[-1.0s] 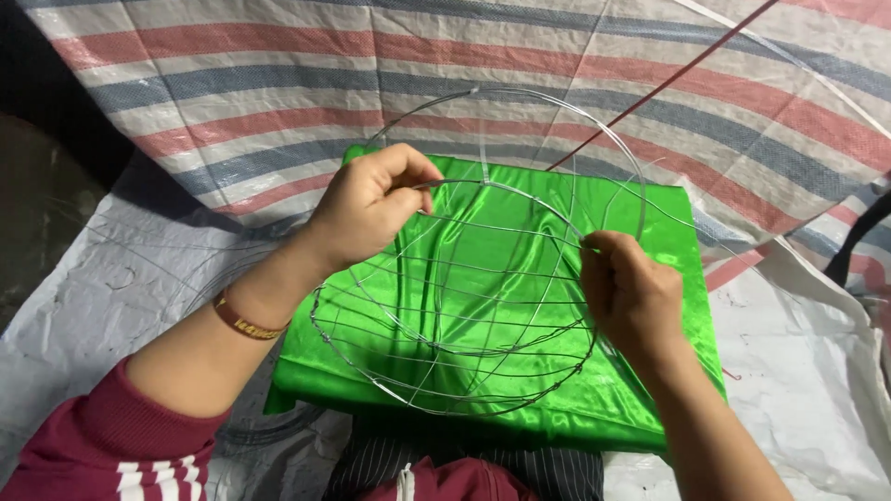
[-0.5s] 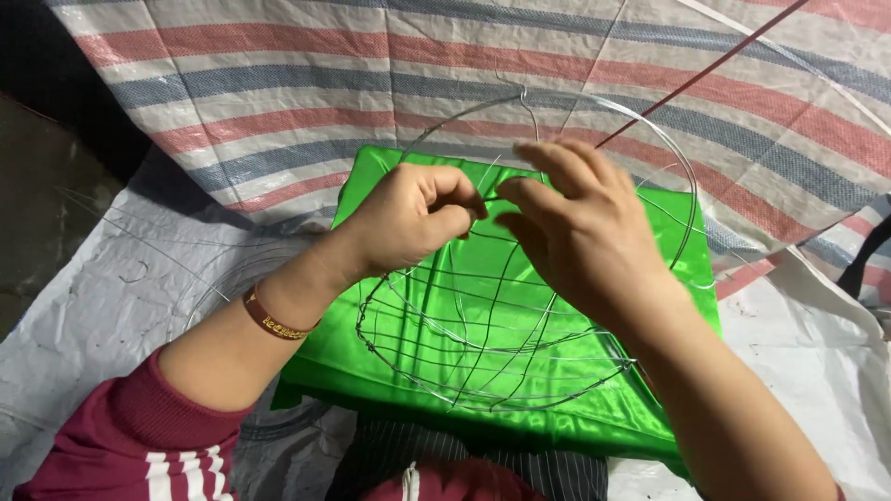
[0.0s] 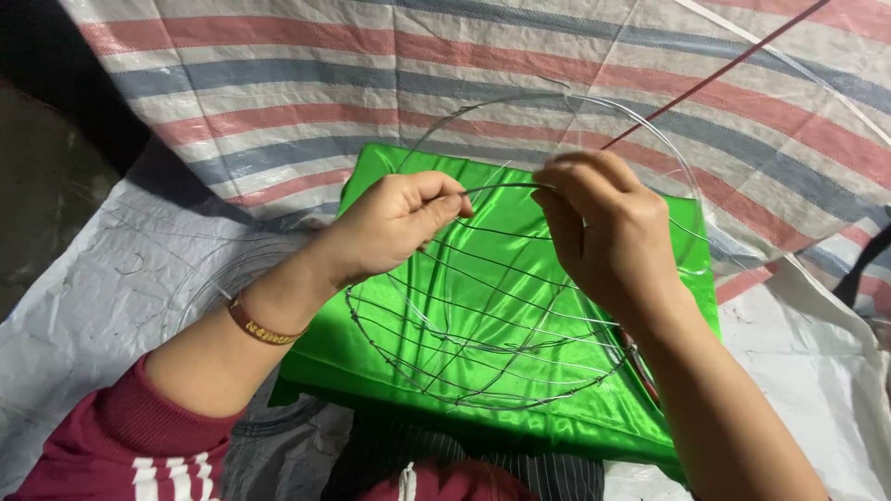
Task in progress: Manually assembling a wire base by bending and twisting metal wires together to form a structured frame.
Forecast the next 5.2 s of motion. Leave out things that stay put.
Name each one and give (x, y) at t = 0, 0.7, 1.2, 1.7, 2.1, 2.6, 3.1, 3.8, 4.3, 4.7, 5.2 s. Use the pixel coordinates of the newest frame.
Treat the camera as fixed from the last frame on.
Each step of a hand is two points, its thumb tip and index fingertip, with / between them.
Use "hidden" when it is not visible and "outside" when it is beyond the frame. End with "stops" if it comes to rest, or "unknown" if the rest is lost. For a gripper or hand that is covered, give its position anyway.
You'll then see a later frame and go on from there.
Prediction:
left hand: (457, 206)/(469, 216) (427, 182)/(444, 194) (426, 182)/(441, 193) (425, 183)/(440, 193) (435, 189)/(455, 205) (434, 192)/(450, 207) (460, 213)/(467, 204) (454, 206)/(458, 208) (460, 205)/(464, 210) (444, 200)/(444, 185) (573, 208)/(573, 217)
right hand: (544, 190)/(541, 179) (625, 276)/(627, 246) (603, 272)/(591, 250) (593, 263)/(594, 252) (568, 247)/(578, 231) (539, 226)/(550, 245) (545, 224)/(559, 242) (496, 222)/(498, 234) (510, 221)/(508, 241) (664, 252)/(649, 232) (595, 250)/(600, 249)

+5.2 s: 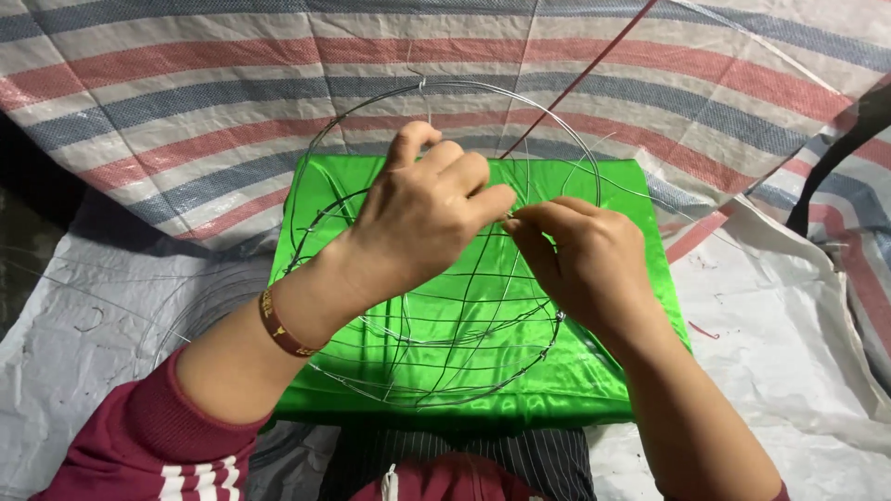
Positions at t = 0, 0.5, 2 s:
round wire basket frame: (439, 248) (422, 244) (406, 251)
left hand: (486, 189)/(487, 198) (493, 186)/(499, 199) (492, 236)/(486, 246)
right hand: (516, 226)/(521, 224) (506, 244)/(512, 242) (522, 236)/(521, 235)

